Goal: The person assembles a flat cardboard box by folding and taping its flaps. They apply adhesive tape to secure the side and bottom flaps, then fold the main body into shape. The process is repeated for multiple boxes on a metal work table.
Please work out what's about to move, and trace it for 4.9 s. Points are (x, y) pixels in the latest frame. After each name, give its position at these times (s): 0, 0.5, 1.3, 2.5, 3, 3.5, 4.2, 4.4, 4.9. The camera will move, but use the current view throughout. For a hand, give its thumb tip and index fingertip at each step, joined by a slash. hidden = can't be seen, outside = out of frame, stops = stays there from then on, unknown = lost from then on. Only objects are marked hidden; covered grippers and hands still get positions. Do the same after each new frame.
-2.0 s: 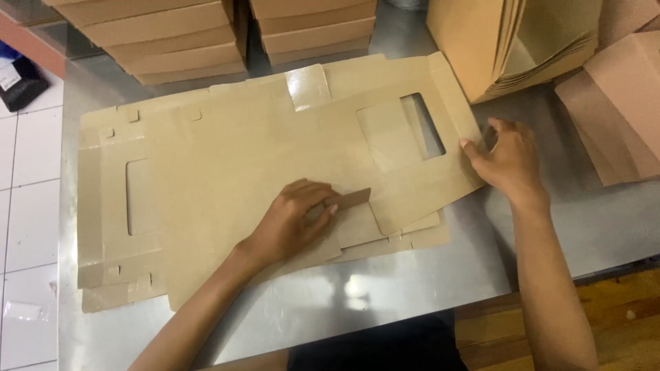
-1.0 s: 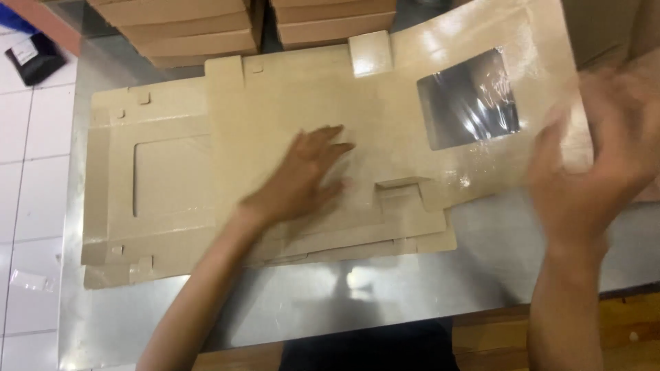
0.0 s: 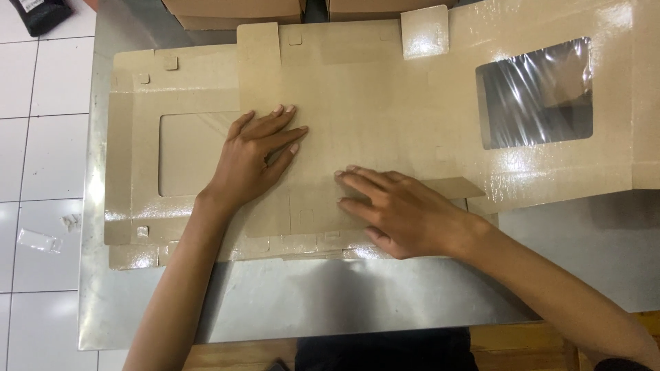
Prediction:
flat cardboard box blank with plastic window: (421, 121) (422, 120) (425, 115) (433, 113) (433, 111) (435, 112) (429, 113) stops
left hand: (297, 146)/(304, 134) (299, 146)/(306, 134) (285, 139)/(297, 119) (394, 232)/(390, 166) (397, 244)/(386, 165) (392, 236)/(356, 177) (379, 236)/(347, 181) (364, 234)/(344, 180) (376, 231)/(359, 179)
right hand: (367, 232)/(346, 206) (366, 217)/(352, 207) (376, 160)/(380, 176) (404, 182)/(394, 163) (389, 195)/(381, 176) (390, 194)/(386, 174) (393, 188)/(384, 178) (376, 171)/(381, 160) (414, 173)/(432, 139)

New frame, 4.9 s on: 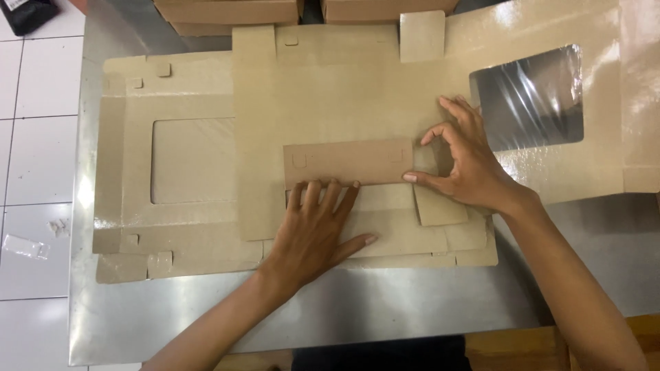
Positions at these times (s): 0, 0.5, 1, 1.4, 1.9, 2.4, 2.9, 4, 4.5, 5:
left hand: (371, 240)/(354, 187) (328, 194)/(342, 179) (309, 173)/(316, 165) (306, 170)/(313, 158) (305, 171)/(311, 148) (293, 162)/(297, 125) stops
right hand: (408, 181)/(426, 146) (387, 178)/(405, 133) (363, 178)/(371, 124) (349, 178)/(355, 119) (312, 179)/(309, 123) (295, 180)/(287, 126) (286, 184)/(283, 118) (369, 186)/(393, 103) (315, 191)/(336, 99) (284, 187)/(294, 97)

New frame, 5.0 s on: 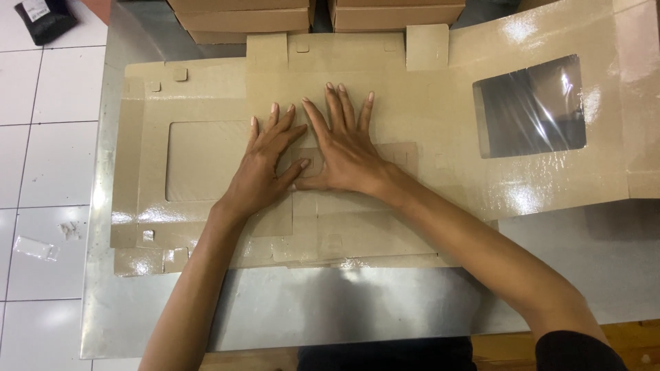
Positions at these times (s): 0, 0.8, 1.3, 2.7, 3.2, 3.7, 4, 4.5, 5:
flat cardboard box blank with plastic window: (428, 128) (430, 129) (429, 127) (435, 143) (423, 178) (407, 213) (406, 209) (404, 195) (416, 200)
left hand: (306, 162)/(307, 127) (309, 162)/(308, 127) (311, 162)/(311, 127) (319, 205)/(320, 202) (334, 293)/(332, 250) (326, 290)/(319, 284) (295, 181)/(308, 153) (317, 152)/(295, 99) (326, 172)/(315, 118)
right hand: (294, 186)/(305, 100) (405, 188)/(444, 98) (407, 183)/(435, 103) (411, 200)/(394, 195) (394, 267)/(392, 257) (395, 291)/(395, 278) (388, 198)/(379, 180) (362, 140)/(361, 97) (374, 152)/(367, 112)

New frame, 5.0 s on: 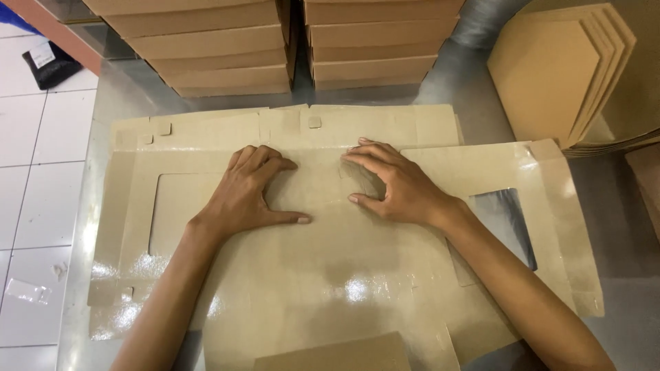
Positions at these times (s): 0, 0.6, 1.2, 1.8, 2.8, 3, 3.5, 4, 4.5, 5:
flat cardboard box blank with plastic window: (398, 249) (399, 250) (398, 251) (399, 251) (404, 254) (403, 254) (421, 270) (411, 265) (408, 257) (410, 254)
left hand: (307, 222)/(295, 168) (302, 228)/(293, 169) (300, 228)/(292, 172) (300, 230)/(295, 184) (300, 228)/(314, 197) (302, 220)/(316, 200) (330, 260)/(337, 230) (289, 225)/(303, 212) (337, 243)/(332, 201) (343, 239)/(334, 200)
right hand: (353, 201)/(345, 161) (354, 206)/(345, 156) (352, 202)/(346, 160) (356, 203)/(347, 161) (379, 176)/(356, 161) (369, 190)/(355, 189) (361, 217)/(352, 205) (361, 208)/(353, 204) (377, 173)/(378, 169) (360, 207)/(350, 179)

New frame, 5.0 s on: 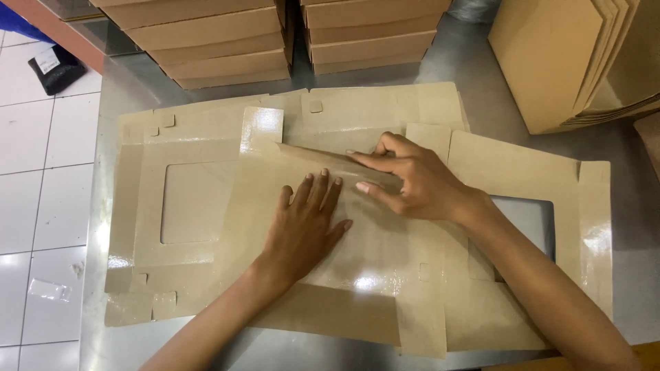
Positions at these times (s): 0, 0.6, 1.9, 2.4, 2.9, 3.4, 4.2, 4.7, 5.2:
left hand: (349, 222)/(339, 183) (358, 223)/(341, 164) (368, 237)/(349, 185) (370, 237)/(348, 185) (369, 236)/(349, 184) (369, 238)/(356, 180) stops
right hand: (364, 188)/(353, 161) (363, 206)/(347, 184) (348, 164)/(353, 161) (295, 158)/(310, 153) (329, 167)/(349, 162) (356, 173)/(380, 165) (400, 171)/(418, 174) (389, 170)/(413, 174) (371, 169)/(404, 168)

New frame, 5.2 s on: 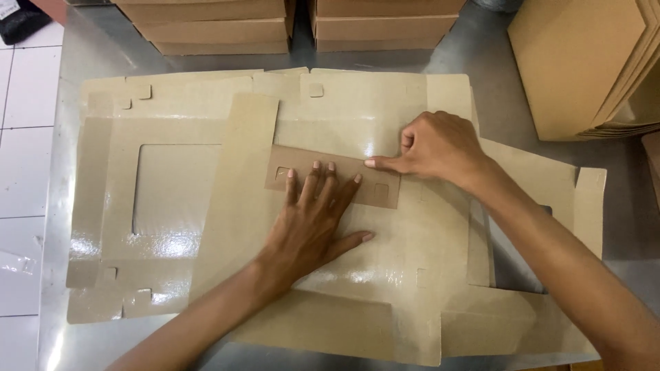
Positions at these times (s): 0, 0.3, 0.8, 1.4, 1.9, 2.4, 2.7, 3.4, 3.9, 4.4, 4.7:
left hand: (369, 239)/(357, 179) (367, 237)/(357, 180) (370, 236)/(356, 178) (368, 234)/(355, 176) (366, 235)/(356, 177) (368, 236)/(356, 179) (368, 235)/(356, 178) (369, 235)/(358, 173) (367, 235)/(356, 175) (355, 219)/(354, 173) (320, 211)/(336, 184)
right hand: (374, 164)/(410, 167) (355, 159)/(386, 160) (282, 148)/(306, 150) (330, 156)/(350, 157) (393, 165)/(412, 166) (395, 169)/(416, 169) (378, 166)/(399, 168) (300, 155)/(319, 156) (366, 158)/(381, 163) (404, 168)/(420, 167) (410, 177)/(421, 165)

